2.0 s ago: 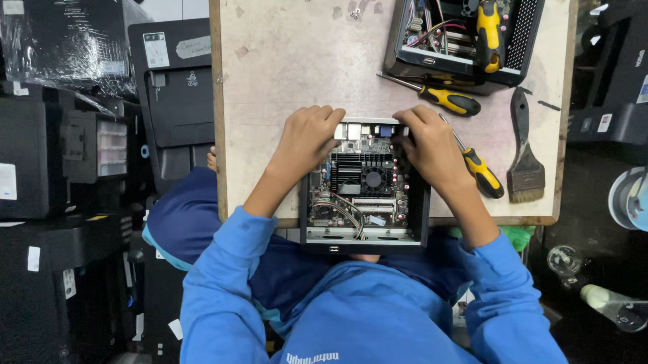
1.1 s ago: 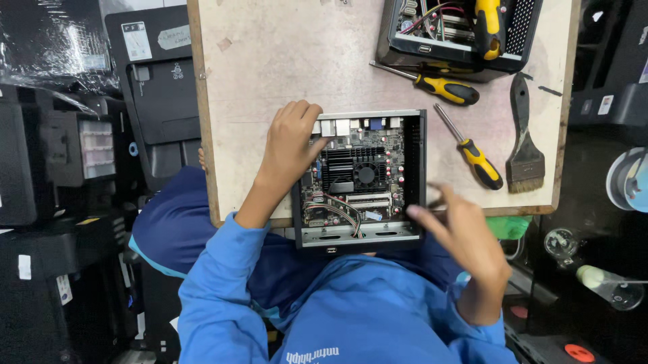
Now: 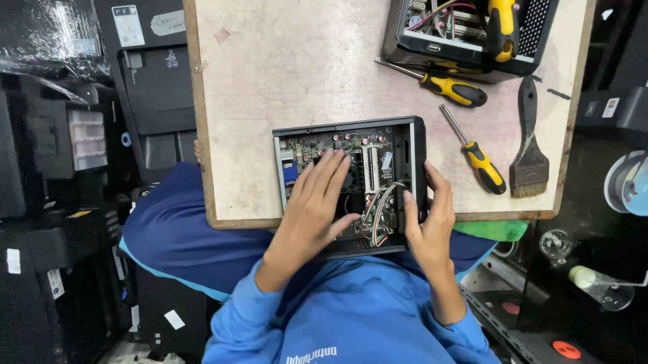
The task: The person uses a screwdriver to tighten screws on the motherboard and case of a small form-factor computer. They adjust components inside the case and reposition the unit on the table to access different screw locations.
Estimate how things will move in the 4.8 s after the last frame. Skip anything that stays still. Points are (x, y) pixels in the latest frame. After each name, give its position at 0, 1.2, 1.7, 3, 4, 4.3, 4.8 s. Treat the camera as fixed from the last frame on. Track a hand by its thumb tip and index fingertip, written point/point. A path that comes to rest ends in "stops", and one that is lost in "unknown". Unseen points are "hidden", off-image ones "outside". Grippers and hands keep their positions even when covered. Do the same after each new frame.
left hand: (357, 217)/(344, 159) (344, 220)/(355, 165) (341, 224)/(351, 165) (340, 198)/(350, 169) (338, 197)/(345, 168) (335, 187)/(338, 162) (310, 105)/(309, 93)
right hand: (410, 193)/(428, 164) (410, 191)/(427, 164) (409, 191)/(427, 165) (409, 191)/(425, 165) (409, 191)/(427, 166) (469, 182)/(476, 167) (601, 251)/(627, 248)

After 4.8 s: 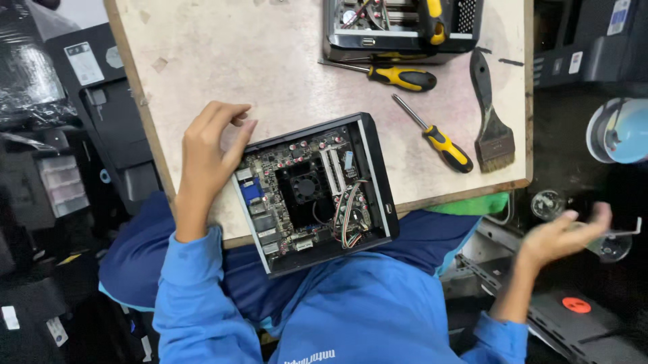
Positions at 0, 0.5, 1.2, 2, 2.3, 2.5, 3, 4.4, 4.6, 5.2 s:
yellow and black screwdriver: (432, 134) (432, 134) (432, 134) (441, 148) (343, 179) (349, 172) (342, 173) (450, 176) (455, 186) (376, 157)
small silver screw: hidden hidden outside (276, 89) (283, 107) (289, 115) (296, 121) (402, 115) (376, 140) (319, 140)
left hand: (253, 122)/(250, 110) (248, 86)/(248, 80) outside/(271, 1) (266, 90)/(271, 87) (276, 106)/(285, 104) (281, 112)/(291, 111) (291, 116)/(299, 113) (293, 140)/(283, 135) (279, 134)/(273, 142) (273, 136)/(281, 138)
right hand: (578, 214)/(603, 207) (496, 206)/(498, 203) (482, 177)/(477, 173) (432, 160)/(446, 151) (347, 195)/(354, 172) (351, 187)/(358, 167) (344, 187)/(350, 169) (455, 204)/(476, 190) (482, 215)/(506, 200) (386, 164)/(412, 152)

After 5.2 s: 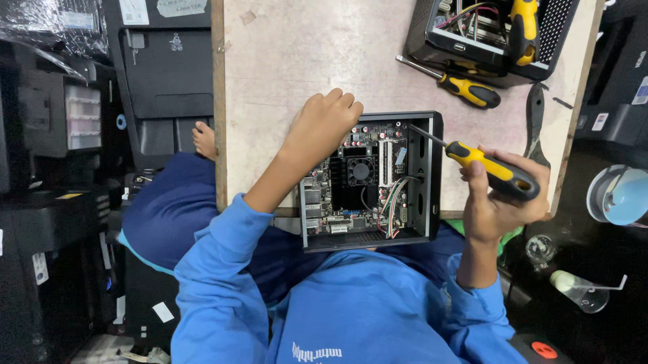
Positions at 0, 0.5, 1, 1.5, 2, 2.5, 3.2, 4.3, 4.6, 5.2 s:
yellow and black screwdriver: (462, 153) (506, 182) (512, 198) (472, 149) (448, 143) stops
small silver screw: (410, 125) (412, 126) (415, 126) (417, 127) (421, 163) (420, 160) hidden hidden hidden hidden
left hand: (337, 117)/(346, 120) (383, 117)/(393, 122) (396, 119)/(392, 130) (416, 128)/(414, 126) (418, 162)/(419, 165) (415, 162)/(418, 165) (369, 119)/(357, 105) (371, 120)/(356, 106) (370, 122)/(356, 106) (369, 126)/(356, 110)
right hand: (478, 159)/(503, 154) (544, 203)/(567, 208) (553, 218)/(573, 225) (483, 162)/(503, 163) (423, 174)/(438, 163) (419, 163)/(425, 164) (410, 126)/(422, 129) (408, 131)/(413, 129) (410, 130)/(414, 129) (454, 152)/(460, 138)

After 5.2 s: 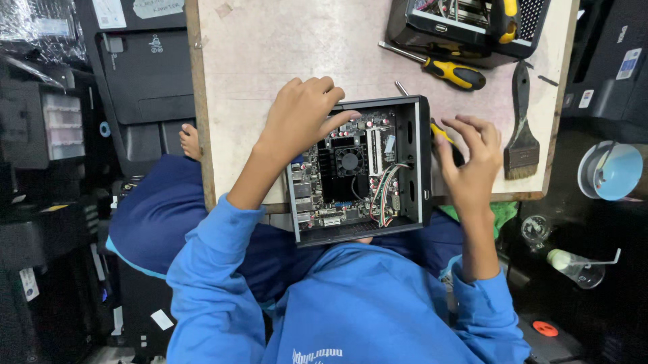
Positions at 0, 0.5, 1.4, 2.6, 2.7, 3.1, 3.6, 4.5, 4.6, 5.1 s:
yellow and black screwdriver: (433, 128) (492, 160) (436, 137) (431, 130) (428, 128) (427, 112) (433, 103) (429, 110) (427, 109) (415, 100)
left hand: (352, 114)/(338, 99) (382, 156)/(376, 149) (372, 167)/(371, 161) (371, 165)/(371, 159) (370, 165)/(370, 159) (371, 166)/(366, 163) stops
right hand: (440, 135)/(444, 121) (519, 165)/(537, 161) (456, 138)/(474, 138) (447, 127)/(465, 127) (440, 125)/(461, 125) (415, 116)/(451, 99) (424, 99)/(478, 89) (469, 108)/(439, 91) (445, 106)/(440, 102) (449, 90)/(425, 89)

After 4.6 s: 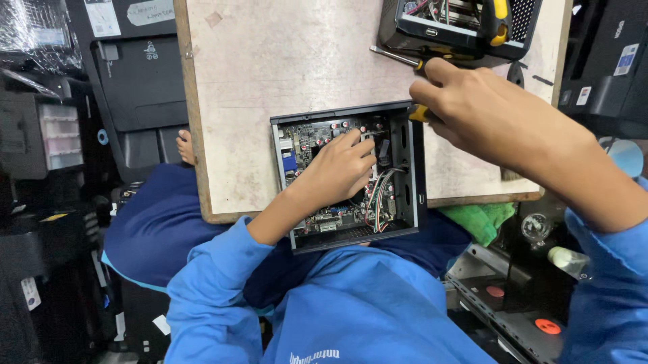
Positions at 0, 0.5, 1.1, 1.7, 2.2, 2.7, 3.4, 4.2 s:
yellow and black screwdriver: (421, 113) (409, 104) (422, 108) (418, 110) (423, 105) (422, 110) (420, 117) (427, 106)
left hand: (369, 171)/(362, 169) (366, 172)/(361, 168) (369, 169)/(360, 169) (367, 169)/(360, 169) (369, 168)/(360, 168) (430, 103)/(406, 106) (430, 139)/(418, 111) (421, 114)/(429, 74)
right hand: (439, 112)/(433, 107) (442, 95)/(418, 95) (427, 92)/(430, 91) (410, 135)/(427, 90) (417, 111)/(462, 108) (401, 62)/(444, 32) (429, 106)/(447, 105) (471, 108)/(434, 93)

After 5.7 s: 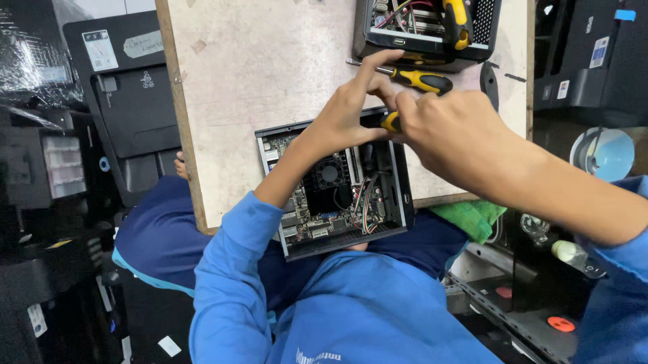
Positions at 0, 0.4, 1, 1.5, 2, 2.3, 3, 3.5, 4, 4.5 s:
yellow and black screwdriver: (392, 121) (392, 120) (438, 121) (450, 128) (458, 142) (411, 173) (295, 153) (296, 152) (294, 141) (287, 172)
small silver screw: hidden hidden outside outside outside (273, 93) (271, 123) (272, 121) (274, 123) hidden
left hand: (398, 132)/(399, 56) (398, 153)/(391, 61) (316, 14)/(312, 5) (322, 0)/outside outside (270, 89)/(269, 86) (271, 123)/(281, 121) (274, 125)/(282, 124) (276, 124)/(282, 124) (225, 107)/(229, 106)
right hand: (401, 129)/(416, 109) (393, 127)/(418, 113) (426, 155)/(410, 153) (430, 159)/(416, 151) (430, 166)/(428, 153) (368, 166)/(381, 175) (271, 130)/(269, 128) (275, 128)/(273, 128) (278, 121)/(274, 124) (302, 154)/(284, 147)

